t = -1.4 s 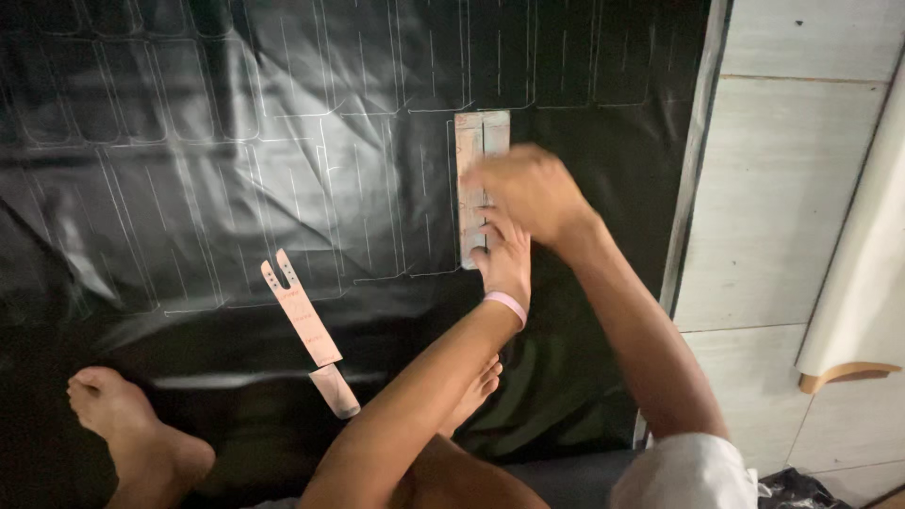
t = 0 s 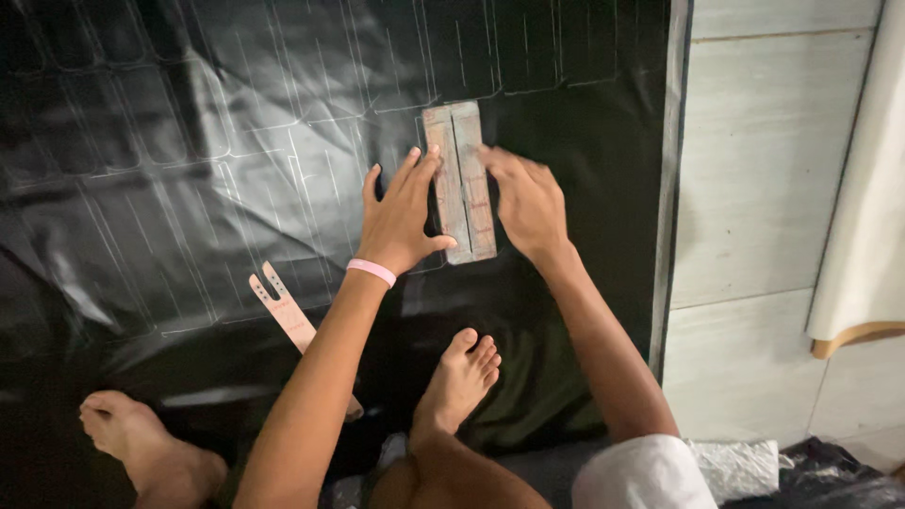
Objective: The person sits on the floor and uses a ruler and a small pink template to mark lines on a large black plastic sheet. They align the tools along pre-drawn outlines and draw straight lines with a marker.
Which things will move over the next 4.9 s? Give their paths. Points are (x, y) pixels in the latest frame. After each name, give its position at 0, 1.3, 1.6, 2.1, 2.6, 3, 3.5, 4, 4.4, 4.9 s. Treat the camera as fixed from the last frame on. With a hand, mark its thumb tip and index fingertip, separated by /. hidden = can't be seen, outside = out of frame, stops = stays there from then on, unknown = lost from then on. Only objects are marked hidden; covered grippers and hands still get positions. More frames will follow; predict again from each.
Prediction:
rectangular slotted ruler template: (460, 182) (490, 174) (487, 174) (486, 173) (488, 181) (483, 187) (473, 176) (480, 186) (482, 195) (494, 192)
thin marking pen: (481, 150) hidden hidden hidden hidden hidden (497, 146) (487, 275) (499, 162) hidden
left hand: (452, 250)/(435, 159) (471, 235)/(458, 157) (471, 235)/(460, 159) (478, 243)/(460, 158) (483, 251)/(502, 214) (478, 251)/(497, 217) (476, 220)/(488, 186) (475, 256)/(493, 194) (473, 264)/(462, 172) (490, 262)/(477, 167)
right hand: (500, 174)/(482, 162) (501, 257)/(524, 202) (497, 259)/(520, 204) (497, 258)/(521, 203) (501, 281)/(485, 272) (481, 181)/(466, 170) (517, 180)/(505, 159) (529, 294)/(506, 284) (524, 190)/(512, 179) (598, 225)/(586, 227)

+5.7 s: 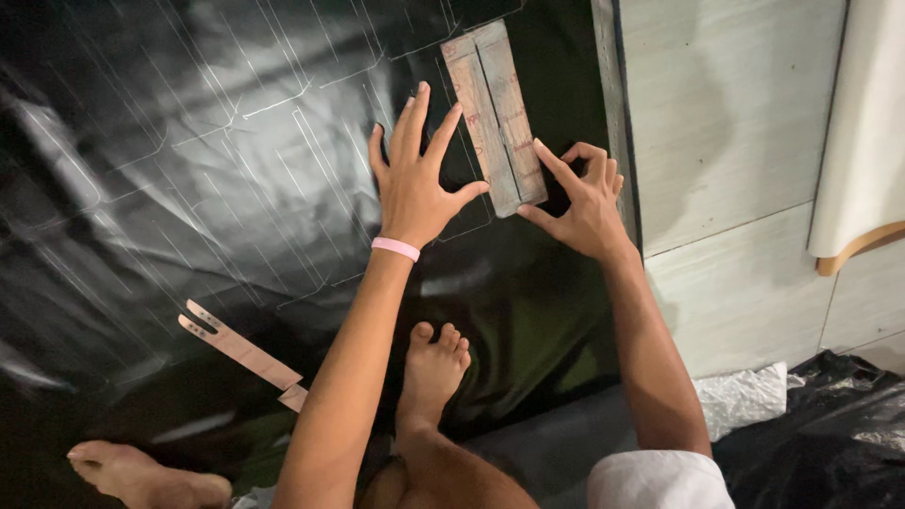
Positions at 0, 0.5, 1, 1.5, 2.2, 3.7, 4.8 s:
rectangular slotted ruler template: (493, 119) (490, 121) (483, 125) (482, 126) (487, 134) (470, 148) (503, 147)
thin marking pen: hidden hidden hidden hidden hidden (448, 75) (540, 140)
left hand: (489, 194)/(460, 106) (492, 200)/(459, 107) (489, 201)/(514, 151) (477, 196)/(492, 175) (493, 217)/(481, 146) (523, 189)/(513, 155) (503, 223)/(483, 138)
right hand: (521, 218)/(538, 149) (517, 219)/(536, 151) (540, 168)/(528, 152) (537, 210)/(550, 147) (528, 226)/(534, 172) (491, 102)/(463, 88) (564, 164)/(547, 151)

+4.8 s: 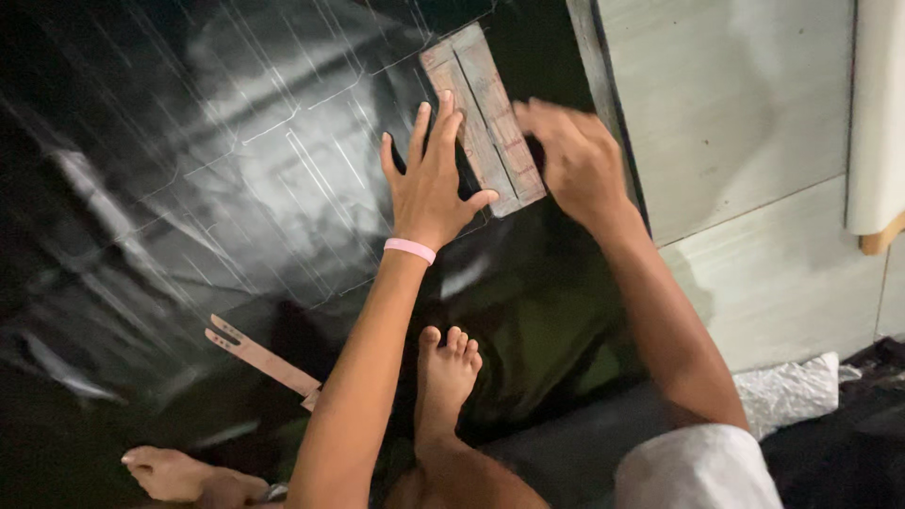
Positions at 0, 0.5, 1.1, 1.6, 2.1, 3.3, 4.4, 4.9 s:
rectangular slotted ruler template: (482, 120) (493, 133) (511, 113) (517, 112) (513, 110) (486, 129) (577, 106) (576, 105)
thin marking pen: (516, 107) hidden hidden hidden hidden hidden (607, 201) (561, 61)
left hand: (494, 202)/(458, 114) (498, 209)/(461, 120) (506, 185)/(463, 102) (511, 184)/(470, 98) (512, 184)/(466, 99) (554, 205)/(538, 171) (564, 183)/(569, 151) (567, 177)/(539, 96)
right hand: (547, 130)/(526, 119) (614, 175)/(603, 180) (525, 209)/(564, 173) (527, 209)/(567, 174) (525, 204)/(564, 171) (534, 221)/(507, 213) (641, 216)/(625, 203) (593, 96)/(577, 72)

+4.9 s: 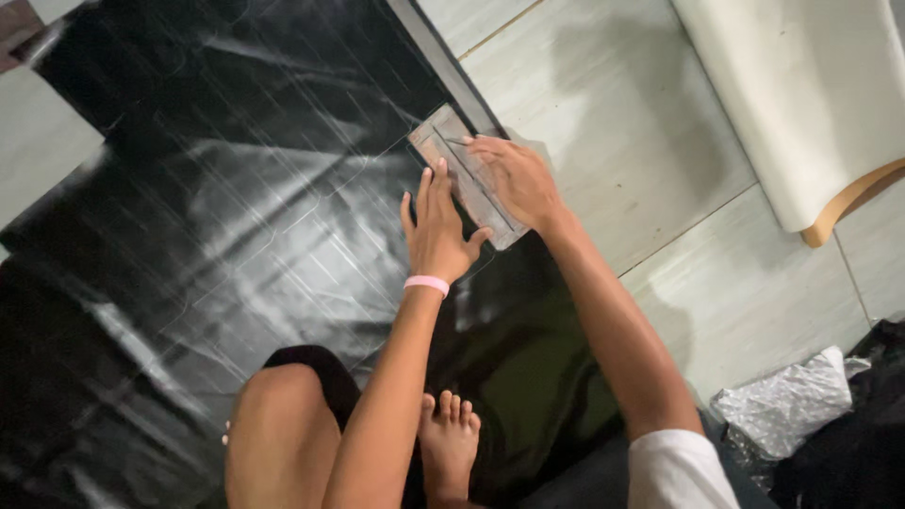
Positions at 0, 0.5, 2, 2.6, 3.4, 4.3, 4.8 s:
rectangular slotted ruler template: (468, 177) (474, 244) (348, 447) (288, 499) (288, 499) (288, 499) outside
left hand: (491, 231)/(447, 172) (495, 299)/(477, 239) (350, 480)/(367, 443) (395, 417)/(379, 382) (279, 417)/(234, 404) (142, 461)/(102, 477) (300, 478)/(269, 460)
right hand: (493, 162)/(475, 147) (572, 227)/(568, 236) (428, 149)/(433, 99) (400, 326)/(383, 300) (319, 345)/(294, 334) (335, 313)/(318, 296) (311, 334)/(292, 320)

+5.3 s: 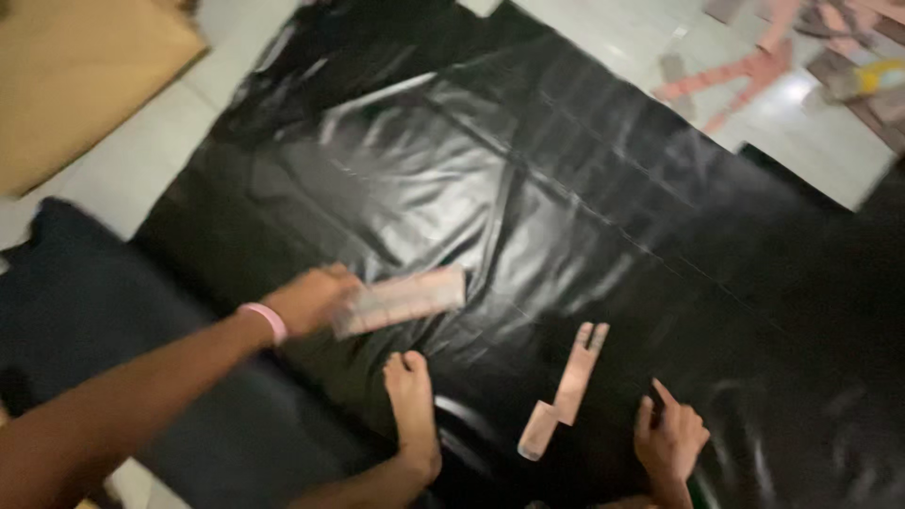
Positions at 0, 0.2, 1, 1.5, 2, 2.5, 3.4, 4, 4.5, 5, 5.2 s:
rectangular slotted ruler template: (400, 301) (310, 233) (310, 233) (310, 233) (310, 233) (237, 201) (183, 149) (199, 98) (184, 82) (191, 79) (191, 79)
left hand: (346, 306)/(358, 294) (255, 280)/(253, 244) (258, 328)/(268, 292) (320, 301)/(329, 282) (219, 216)/(219, 202) (134, 290)/(138, 277) (183, 263)/(183, 259) (229, 165)/(238, 130) (235, 183)/(258, 138) stops
right hand: (647, 399)/(657, 387) (662, 395)/(674, 384) (465, 237)/(482, 216) (495, 292)/(516, 281) (411, 296)/(451, 279) (268, 262)/(305, 230) (242, 230)/(273, 197) (251, 206)/(285, 179) (252, 205)/(289, 180) (261, 209)/(297, 184) (260, 209)/(298, 186)

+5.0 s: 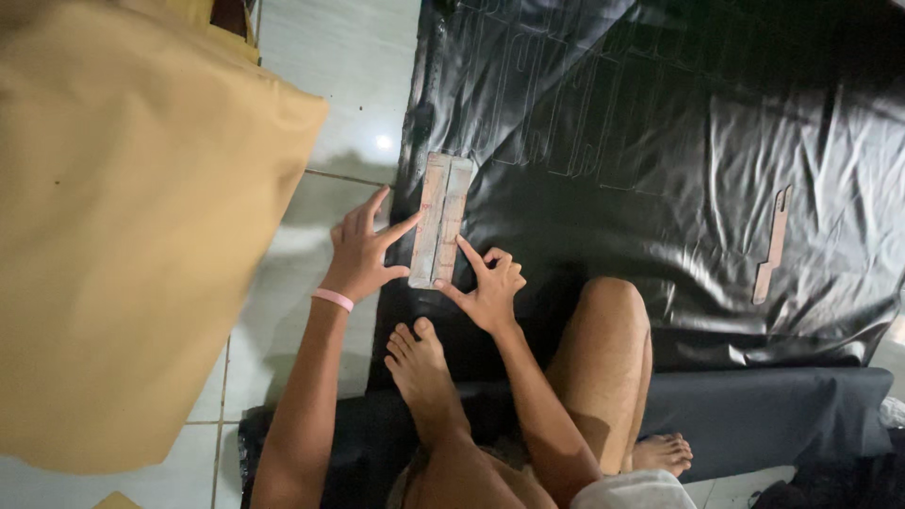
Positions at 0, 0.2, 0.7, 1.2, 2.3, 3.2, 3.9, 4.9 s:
rectangular slotted ruler template: (441, 222) (440, 221) (442, 224) (439, 230) (434, 228) (446, 222) (451, 220) (385, 179)
thin marking pen: hidden hidden hidden hidden hidden (470, 178) (426, 293) hidden
left hand: (402, 275)/(421, 218) (404, 278)/(421, 217) (403, 281)/(419, 220) (405, 235)/(417, 206) (418, 275)/(451, 227) (421, 234)/(439, 203) (423, 266)/(437, 203) (368, 233)/(355, 215)
right hand: (437, 287)/(462, 242) (436, 288)/(461, 242) (434, 290)/(461, 244) (437, 288)/(461, 244) (464, 181)/(444, 177) (485, 186)/(476, 181) (451, 312)/(435, 305) (728, 257)/(762, 262)

